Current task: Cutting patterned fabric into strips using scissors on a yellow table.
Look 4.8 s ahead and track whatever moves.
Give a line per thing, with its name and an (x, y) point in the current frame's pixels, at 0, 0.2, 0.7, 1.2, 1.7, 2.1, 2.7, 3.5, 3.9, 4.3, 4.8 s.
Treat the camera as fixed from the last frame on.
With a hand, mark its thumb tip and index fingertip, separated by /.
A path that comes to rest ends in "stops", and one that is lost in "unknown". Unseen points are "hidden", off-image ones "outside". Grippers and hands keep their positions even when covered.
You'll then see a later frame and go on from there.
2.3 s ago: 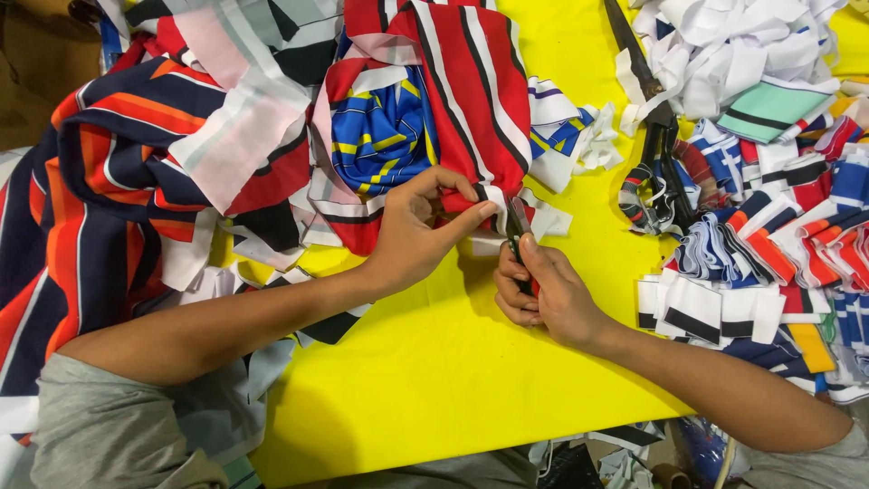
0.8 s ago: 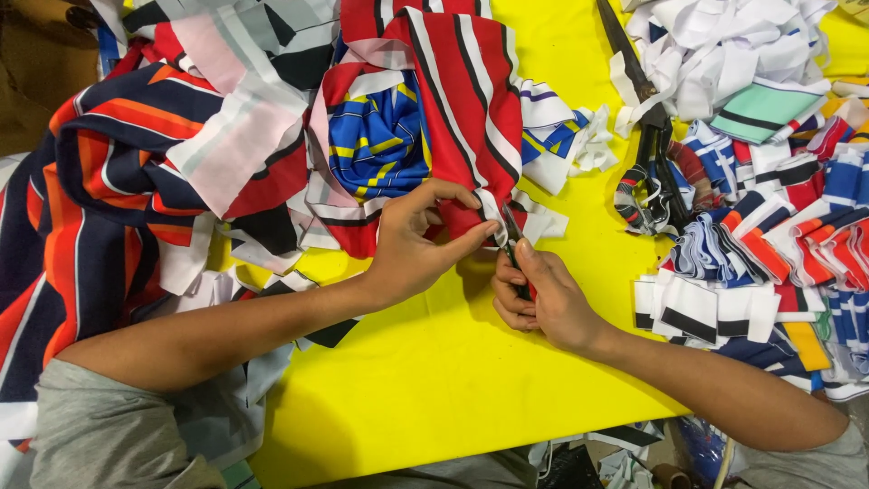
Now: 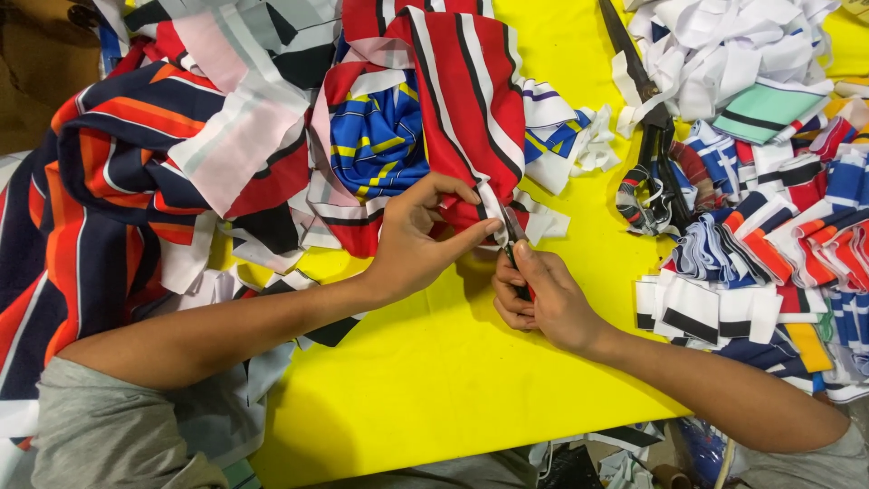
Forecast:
small red and green handled snips: (516, 249) (516, 248) (517, 249) (517, 249) (517, 249) (518, 248) (515, 248) (513, 244) (543, 222) (594, 186) (640, 172)
left hand: (492, 225)/(474, 201) (493, 227)/(475, 200) (495, 226)/(474, 202) (494, 226)/(474, 200) (494, 227)/(475, 202) (495, 230)/(478, 203) (488, 220)/(474, 198) (483, 215)/(471, 174) (457, 178)/(435, 127) (456, 177)/(430, 118) (472, 191)/(441, 128)
right hand: (526, 238)/(521, 290) (527, 238)/(521, 290) (526, 238)/(522, 289) (526, 239)/(523, 290) (527, 241)/(522, 294) (525, 242)/(522, 294) (523, 241)/(521, 294) (525, 238)/(517, 288) (522, 240)/(542, 269) (524, 218)/(572, 229) (547, 175)/(587, 211)

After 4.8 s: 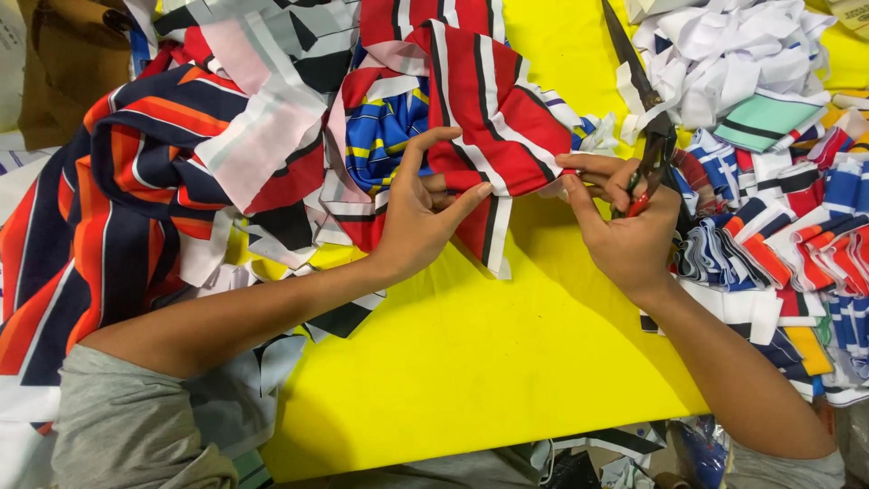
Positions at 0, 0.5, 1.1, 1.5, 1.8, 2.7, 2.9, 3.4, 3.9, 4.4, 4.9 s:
small red and green handled snips: (648, 174) (622, 173) (578, 202) (603, 213) (621, 196) (611, 193) (585, 201) (530, 219) (531, 216) (518, 223) (517, 223)
left hand: (485, 190)/(457, 130) (489, 186)/(470, 132) (490, 197)/(492, 139) (501, 229)/(518, 170) (495, 214)/(503, 161) (499, 216)/(484, 132) (495, 208)/(473, 125) (500, 204)/(472, 121) (502, 210)/(475, 123) (502, 212)/(478, 124) (503, 217)/(479, 126)
right hand: (558, 177)/(596, 211) (568, 173)/(592, 200) (516, 218)/(564, 242) (540, 202)/(583, 241) (546, 194)/(587, 232) (541, 196)/(568, 224) (569, 206)/(567, 239) (550, 210)/(559, 261) (548, 213)/(554, 266) (528, 230)/(534, 268) (528, 232)/(530, 273)

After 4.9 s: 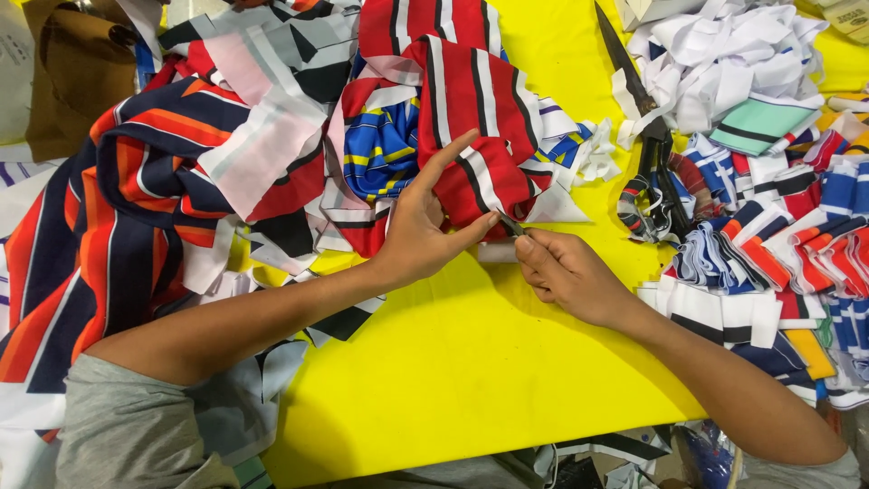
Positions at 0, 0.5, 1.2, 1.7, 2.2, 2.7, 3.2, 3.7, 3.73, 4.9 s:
left hand: (500, 222)/(475, 133) (498, 215)/(470, 129) (496, 220)/(471, 144) (493, 219)/(470, 151) (496, 220)/(473, 157) (494, 218)/(470, 162) (495, 218)/(470, 164) (496, 220)/(469, 168) (496, 221)/(469, 168) (493, 216)/(478, 181)

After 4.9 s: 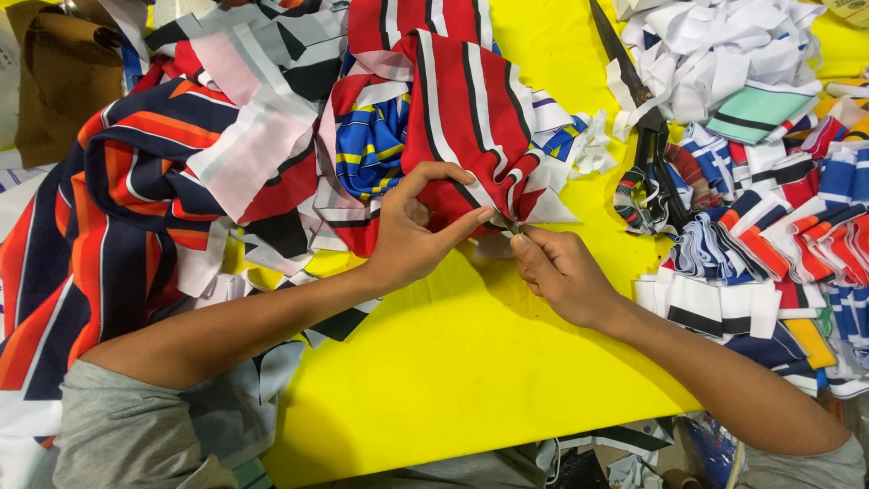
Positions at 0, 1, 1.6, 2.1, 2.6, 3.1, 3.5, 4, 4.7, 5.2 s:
left hand: (486, 212)/(470, 177) (489, 221)/(471, 181) (488, 220)/(469, 178) (490, 225)/(472, 183) (489, 227)/(472, 184) (489, 228)/(472, 185) (490, 226)/(469, 183) (492, 231)/(471, 188) stops

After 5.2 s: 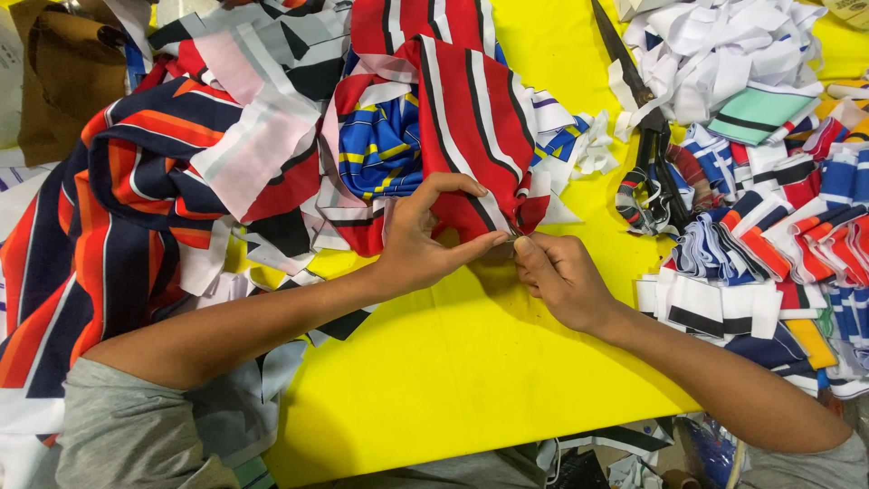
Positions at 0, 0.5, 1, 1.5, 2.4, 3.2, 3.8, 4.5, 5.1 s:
red fabric with white and black stripes: (475, 129) (475, 131) (477, 131) (478, 133) (466, 131) (466, 129) (467, 127) (444, 141) (424, 164)
small red and green handled snips: (517, 234) (517, 236) (519, 235) (520, 234) (516, 225) (515, 231) (522, 227) (495, 234) (529, 168)
left hand: (495, 236)/(479, 188) (497, 238)/(479, 189) (496, 242)/(475, 185) (499, 245)/(473, 183) (484, 205)/(478, 176) (485, 212)/(476, 175) (486, 211)/(471, 163) (421, 246)/(403, 196) (393, 232)/(383, 186)
right hand: (522, 234)/(528, 284) (521, 235)/(527, 286) (523, 235)/(527, 285) (522, 234)/(527, 286) (522, 230)/(528, 277) (520, 234)/(525, 278) (531, 229)/(532, 271) (455, 237)/(458, 235) (493, 166)/(492, 149)

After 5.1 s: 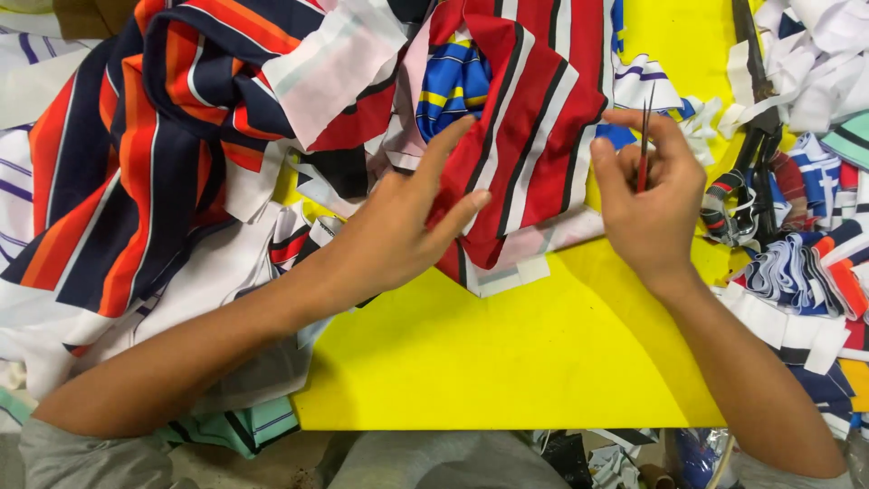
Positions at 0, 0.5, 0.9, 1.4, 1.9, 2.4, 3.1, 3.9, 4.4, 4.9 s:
red fabric with white and black stripes: (527, 122) (524, 120) (594, 86) (423, 39) (465, 84) (482, 83) (490, 74) (498, 75) (497, 81) (491, 89)
small red and green handled snips: (644, 149) (599, 11) (602, 2) outside (576, 122) (645, 75) (646, 99) (645, 144) (601, 164) (579, 202)
blue fabric with yellow stripes: (452, 88) (452, 88) (657, 146) (681, 49) (714, 51) stops
left hand: (482, 195)/(475, 139) (524, 132)/(489, 36) outside/(600, 2) outside/(545, 9) outside outside/(401, 55) (442, 60)/(441, 57) (417, 35)/(411, 21) (481, 134)/(462, 47) (457, 107)/(487, 106)
right hand: (600, 140)/(603, 119) (574, 3)/(572, 36) outside outside/(546, 1) (561, 95)/(539, 102) (618, 45)/(581, 37) (611, 70)/(577, 90) (601, 130)/(613, 138) (540, 158)/(575, 134) (539, 208)/(551, 199)

